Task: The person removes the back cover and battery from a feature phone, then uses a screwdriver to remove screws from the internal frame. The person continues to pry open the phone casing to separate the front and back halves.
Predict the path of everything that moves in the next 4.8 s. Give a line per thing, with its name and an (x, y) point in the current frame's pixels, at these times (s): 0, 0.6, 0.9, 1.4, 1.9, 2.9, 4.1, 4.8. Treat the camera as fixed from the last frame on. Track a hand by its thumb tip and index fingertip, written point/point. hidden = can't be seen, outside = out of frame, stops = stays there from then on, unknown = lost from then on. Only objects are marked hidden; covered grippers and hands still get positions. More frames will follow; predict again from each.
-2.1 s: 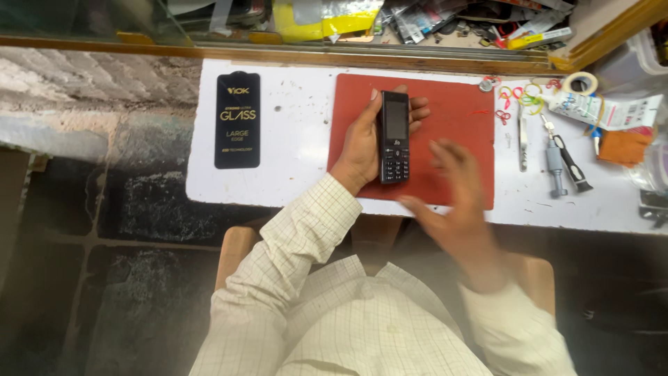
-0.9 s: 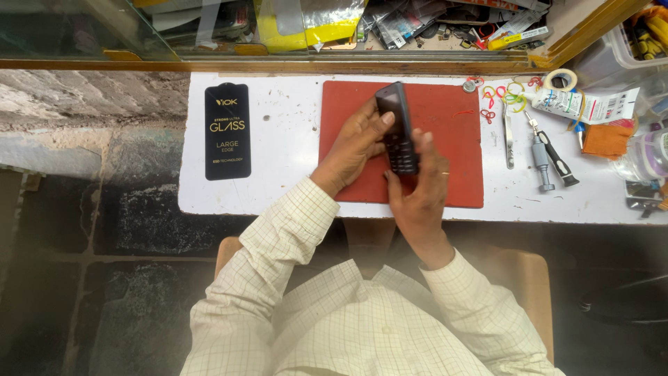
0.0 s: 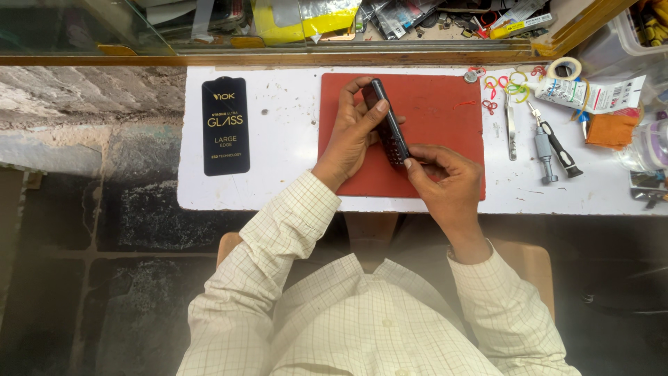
left hand: (383, 104)/(371, 80) (385, 102)/(371, 79) (383, 105)/(371, 82) (381, 107)/(373, 85) (385, 108)/(373, 84) (390, 116)/(376, 86) (394, 119)/(379, 85) (386, 116)/(374, 87)
right hand: (409, 162)/(410, 148) (421, 149)/(416, 149) (401, 149)/(407, 137) (420, 134)/(415, 132) (405, 144)/(406, 139) (411, 145)/(410, 139) stops

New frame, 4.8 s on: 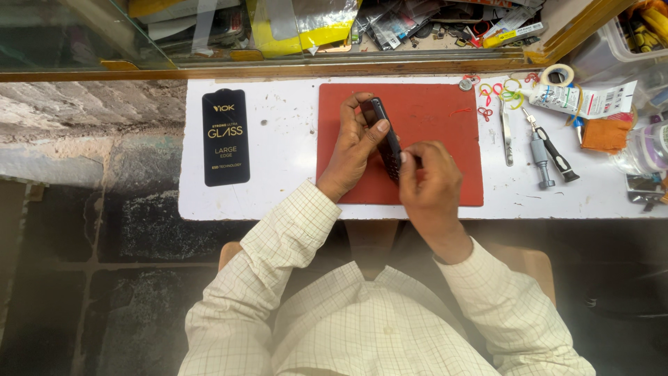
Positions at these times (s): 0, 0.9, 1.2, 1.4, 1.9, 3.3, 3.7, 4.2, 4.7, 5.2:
left hand: (384, 124)/(371, 96) (381, 124)/(371, 97) (373, 120)/(370, 97) (364, 113)/(371, 99) (373, 118)/(375, 100) (376, 117)/(376, 97) (379, 123)/(377, 101) (376, 120)/(374, 101) (373, 118)/(375, 101) (364, 112)/(370, 100)
right hand: (408, 153)/(411, 150) (411, 153)/(408, 154) (415, 153)/(407, 152) (404, 149)/(400, 141) (392, 137)/(393, 132) (395, 137)/(394, 130) (395, 128)/(396, 130) (391, 135)/(394, 136) (399, 128)/(393, 130) (417, 128)/(399, 130)

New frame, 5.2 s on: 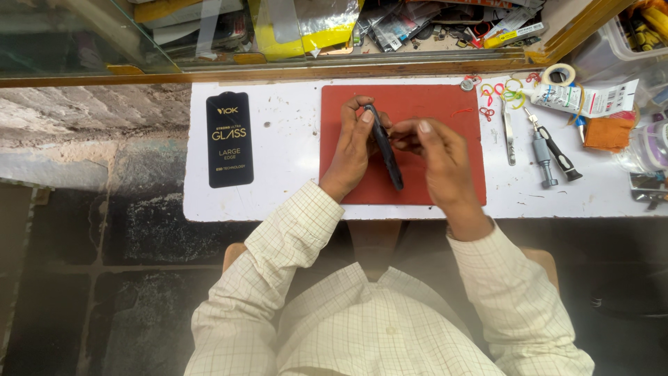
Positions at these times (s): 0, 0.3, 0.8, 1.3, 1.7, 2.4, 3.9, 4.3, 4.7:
small metal pry blade: (495, 137) (495, 137) (495, 137) (495, 137) (495, 137) (495, 137) hidden (481, 209) (508, 191)
left hand: (366, 113)/(372, 102) (362, 109)/(371, 98) (363, 110)/(374, 100) (361, 109)/(371, 100) (360, 110)/(370, 102) (359, 111)/(371, 103) (349, 107)/(371, 85) (343, 106)/(372, 86) (371, 103)/(395, 98)
right hand: (419, 129)/(401, 131) (409, 185)/(406, 162) (405, 176)/(402, 170) (402, 185)/(400, 169) (406, 179)/(404, 175) (400, 175)/(400, 174) (489, 164)/(485, 145) (475, 220)/(482, 206) (502, 201)/(503, 194)

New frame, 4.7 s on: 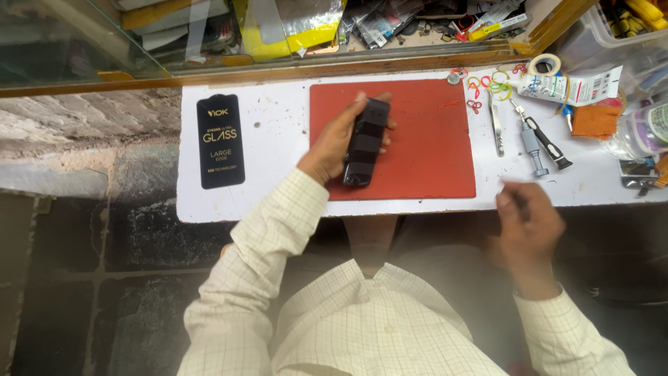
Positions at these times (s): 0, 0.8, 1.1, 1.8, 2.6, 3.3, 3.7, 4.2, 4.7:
black feature phone: (365, 142) (391, 149) (391, 150) (391, 151) (396, 148) stops
dark phone back cover: (366, 142) (393, 153) (393, 153) (393, 155) (398, 154) stops
small metal pry blade: (502, 183) (442, 155) (436, 144) (425, 140) (422, 141) (420, 142) (472, 138) stops
left hand: (362, 100)/(387, 95) (383, 158)/(383, 130) (383, 161)/(384, 132) (384, 162)/(387, 136) (386, 157)/(391, 139) (398, 160)/(386, 140) stops
right hand: (497, 194)/(497, 186) (446, 151)/(443, 141) (442, 142)/(440, 136) (437, 147)/(430, 139) (432, 143)/(426, 135) (432, 140)/(426, 135) (472, 138)/(471, 130) (421, 157)/(430, 140) (418, 163)/(434, 153)

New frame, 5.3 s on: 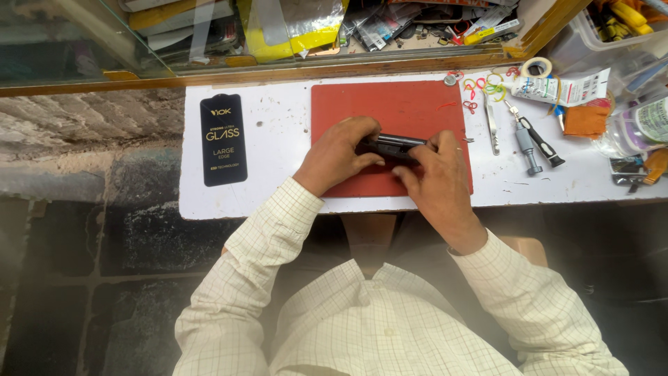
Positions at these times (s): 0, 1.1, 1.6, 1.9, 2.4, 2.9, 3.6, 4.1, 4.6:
black feature phone: (396, 148) (386, 144) (384, 142) (390, 145) (383, 144) (333, 116) (382, 125) (394, 124) (388, 126)
dark phone back cover: (395, 153) (382, 163) (387, 170) (403, 178) (417, 152) (551, 123) (251, 150) (246, 155) (246, 155)
left hand: (380, 162)/(373, 133) (352, 165)/(352, 129) (363, 144)/(362, 123) (393, 154)/(382, 146) (382, 141)/(382, 134) (333, 118)/(330, 112) (388, 118)/(389, 106) (382, 116)/(394, 110) (371, 120)/(387, 115)
right hand: (400, 173)/(412, 156) (406, 172)/(409, 165) (419, 180)/(414, 170) (440, 170)/(430, 160) (418, 161)/(425, 140) (541, 133)/(560, 116) (273, 149)/(273, 132) (411, 147)/(413, 123) (407, 150)/(407, 127)

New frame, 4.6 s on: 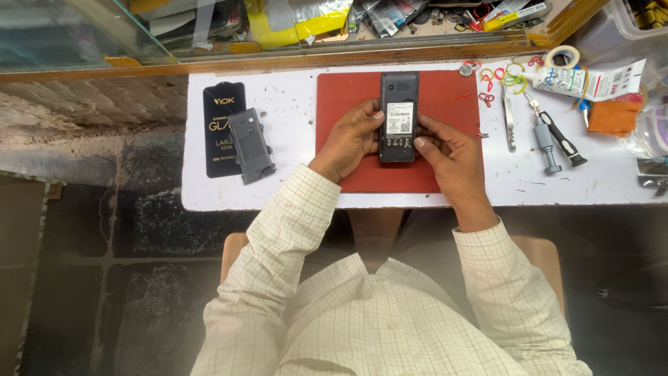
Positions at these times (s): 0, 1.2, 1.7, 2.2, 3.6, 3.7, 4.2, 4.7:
black feature phone: (399, 117) (390, 154) stops
dark phone back cover: (252, 145) (252, 145) (245, 133) (247, 141) stops
grey precision screwdriver: (546, 143) (546, 143) (546, 143) (535, 139) (512, 113) (506, 118) (474, 145) (416, 170)
black and white screwdriver: (559, 137) (559, 137) (549, 131) (542, 135) (574, 157) (598, 146) (510, 159) (582, 134)
left hand: (381, 109)/(398, 105) (359, 171)/(339, 134) (279, 154)/(265, 130) (445, 179)/(442, 162) (504, 117)/(509, 136) (500, 120)/(502, 136) (486, 131)/(488, 140) (414, 116)/(423, 119)
right hand: (418, 142)/(418, 118) (439, 133)/(441, 118) (533, 142)/(548, 135) (523, 138)/(537, 134) (570, 145)/(565, 139) (592, 137)/(588, 131) (503, 156)/(502, 147) (571, 132)/(579, 124)

